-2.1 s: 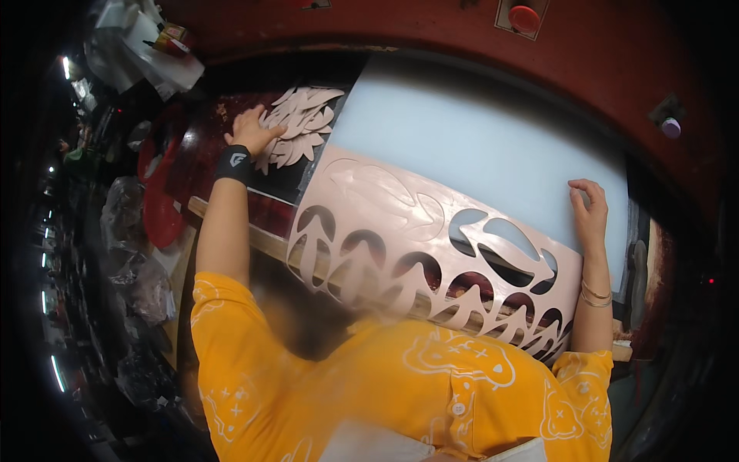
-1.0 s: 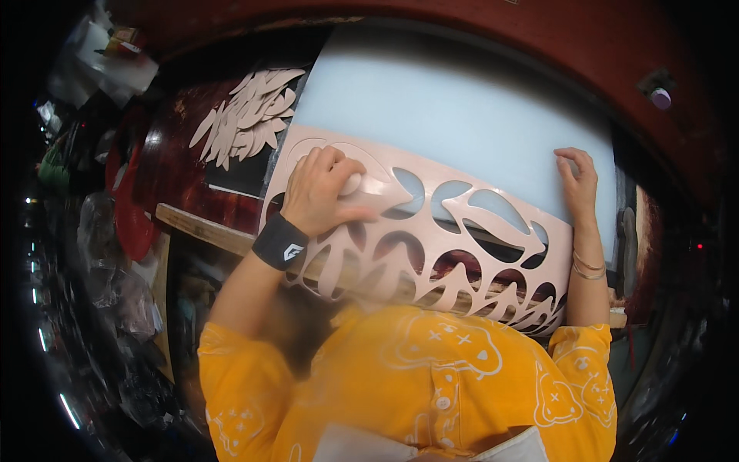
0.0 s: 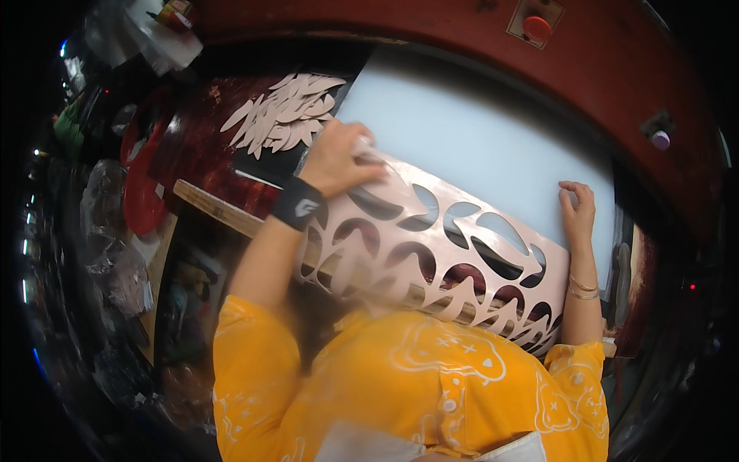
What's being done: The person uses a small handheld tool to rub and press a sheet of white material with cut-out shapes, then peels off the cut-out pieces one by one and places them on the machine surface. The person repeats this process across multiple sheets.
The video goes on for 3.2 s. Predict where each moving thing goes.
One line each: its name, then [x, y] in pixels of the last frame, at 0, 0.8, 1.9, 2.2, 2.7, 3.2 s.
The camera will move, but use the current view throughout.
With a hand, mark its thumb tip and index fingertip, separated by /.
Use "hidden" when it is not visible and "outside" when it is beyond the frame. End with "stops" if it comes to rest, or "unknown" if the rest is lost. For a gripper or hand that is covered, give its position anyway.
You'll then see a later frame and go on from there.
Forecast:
pink sheet with cut-out holes: [433, 248] [433, 248] [433, 248] [433, 248] [474, 268] [516, 460]
bunch of pink cut-out pieces: [364, 148] [290, 139] [249, 99] hidden hidden hidden
left hand: [379, 174]/[364, 145] [259, 131]/[265, 125] [259, 101]/[234, 89] [264, 170]/[252, 143] [296, 132]/[298, 116] [642, 308]/[660, 324]
right hand: [564, 193]/[562, 186] [569, 192]/[567, 188] [563, 191]/[562, 186] [606, 275]/[611, 266] [566, 350]/[567, 347] outside

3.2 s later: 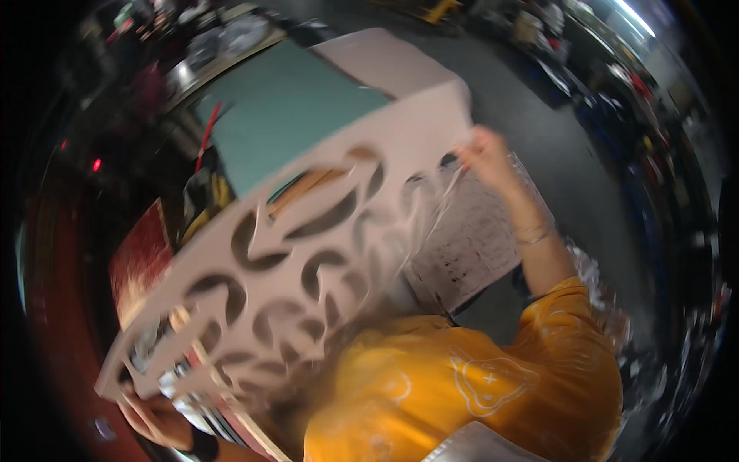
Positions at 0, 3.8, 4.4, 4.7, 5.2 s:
glossy plain pale pink sheet: [387, 64] [165, 445] outside outside outside
left hand: [139, 400]/[120, 384] [327, 404]/[326, 391] outside [404, 461]/[407, 449] outside

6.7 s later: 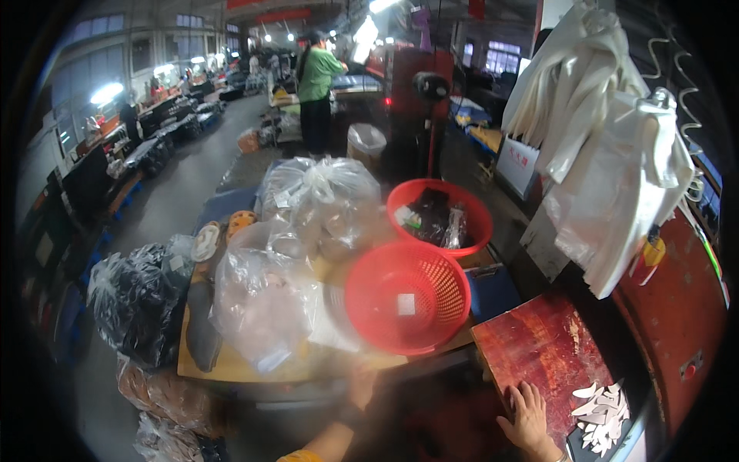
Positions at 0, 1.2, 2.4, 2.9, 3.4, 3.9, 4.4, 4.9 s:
red perforated plastic basket: [406, 297] [403, 292] [402, 264] [416, 269] [457, 265] [405, 226] [414, 280] [383, 260]
left hand: [375, 372]/[357, 359] [356, 318]/[357, 321] [381, 334]/[389, 342] [370, 326]/[377, 324] [395, 310]/[400, 303] [377, 286]/[383, 282] [353, 322]/[374, 319] [338, 322]/[354, 324]
right hand: [499, 421]/[514, 387] [462, 345]/[470, 327] [410, 346]/[416, 324] [518, 297]/[535, 274] [498, 268]/[505, 260] [406, 317]/[408, 287] [457, 217]/[453, 215] [415, 189]/[415, 189]

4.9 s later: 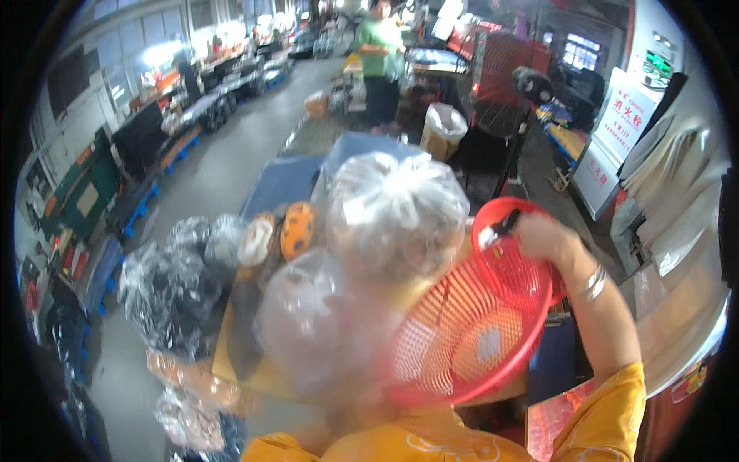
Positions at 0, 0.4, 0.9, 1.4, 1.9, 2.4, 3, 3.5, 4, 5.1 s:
red perforated plastic basket: [468, 329] [450, 326] stops
left hand: [399, 383]/[415, 380] [411, 352]/[412, 344] [369, 351]/[362, 335] [434, 436]/[445, 424] outside/[447, 461] unknown
right hand: [521, 242]/[518, 237] [527, 362]/[536, 336] [444, 421]/[444, 406] [431, 448]/[435, 435] outside unknown

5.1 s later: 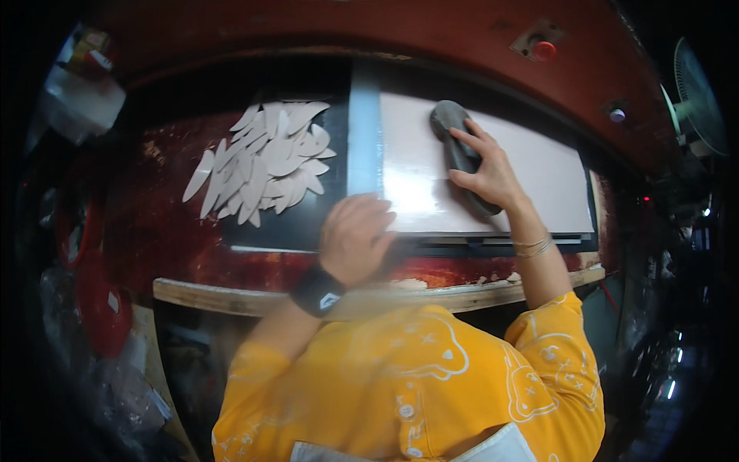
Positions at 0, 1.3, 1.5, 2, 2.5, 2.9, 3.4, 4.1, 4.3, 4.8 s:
gray sole-shaped cutting die: [464, 156] [411, 176] [411, 176] [411, 176] [411, 176] [411, 176] [443, 151] [457, 167] [456, 179] hidden
red sliding press tray with wooden edge: [375, 219] [417, 233] [449, 245] [433, 263] [434, 266] [430, 254] [426, 212] [429, 221] [442, 244] [444, 260]
left hand: [390, 233]/[391, 218] [417, 287]/[419, 277] [421, 298]/[423, 291] [413, 280]/[404, 281] [411, 282]/[403, 284] [419, 288]/[410, 292] [416, 259]/[421, 241] [418, 263]/[422, 246] [437, 296]/[442, 283] [432, 284]/[426, 285]
right hand: [454, 175]/[452, 130] [530, 147]/[552, 129] [618, 159]/[637, 169] [606, 227]/[609, 218] [480, 301]/[484, 278] [471, 246]/[466, 218] [435, 169]/[430, 123] [456, 178]/[462, 140] [584, 162]/[604, 154] [626, 225]/[627, 219]

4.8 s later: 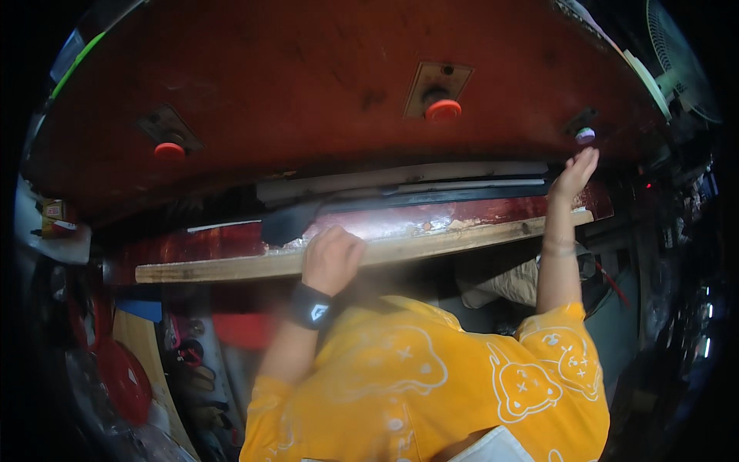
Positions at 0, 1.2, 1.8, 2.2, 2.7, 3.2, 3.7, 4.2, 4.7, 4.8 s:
gray sole-shaped cutting die: hidden [355, 130] [404, 125] [404, 140] [404, 140] [404, 140] [404, 140] [424, 116] [436, 125] [439, 129]
red sliding press tray with wooden edge: [369, 219] [358, 184] [359, 177] [362, 194] [386, 218] [387, 221] [383, 206] [381, 181] stops
left hand: [360, 245]/[356, 247] [364, 217]/[361, 199] [352, 209]/[352, 179] [367, 236]/[369, 216] [371, 245]/[367, 246] [369, 243]/[364, 245] [378, 239]/[369, 245] [384, 205]/[388, 176] [384, 202]/[387, 176] [394, 217]/[399, 198]
right hand: [582, 144]/[587, 142] [344, 149]/[356, 108] [390, 140]/[394, 105] [476, 92]/[492, 77] [574, 136]/[584, 131] [444, 252]/[443, 235] [441, 193]/[438, 181] [419, 129]/[414, 98] [426, 134]/[430, 108] [477, 101]/[489, 82]

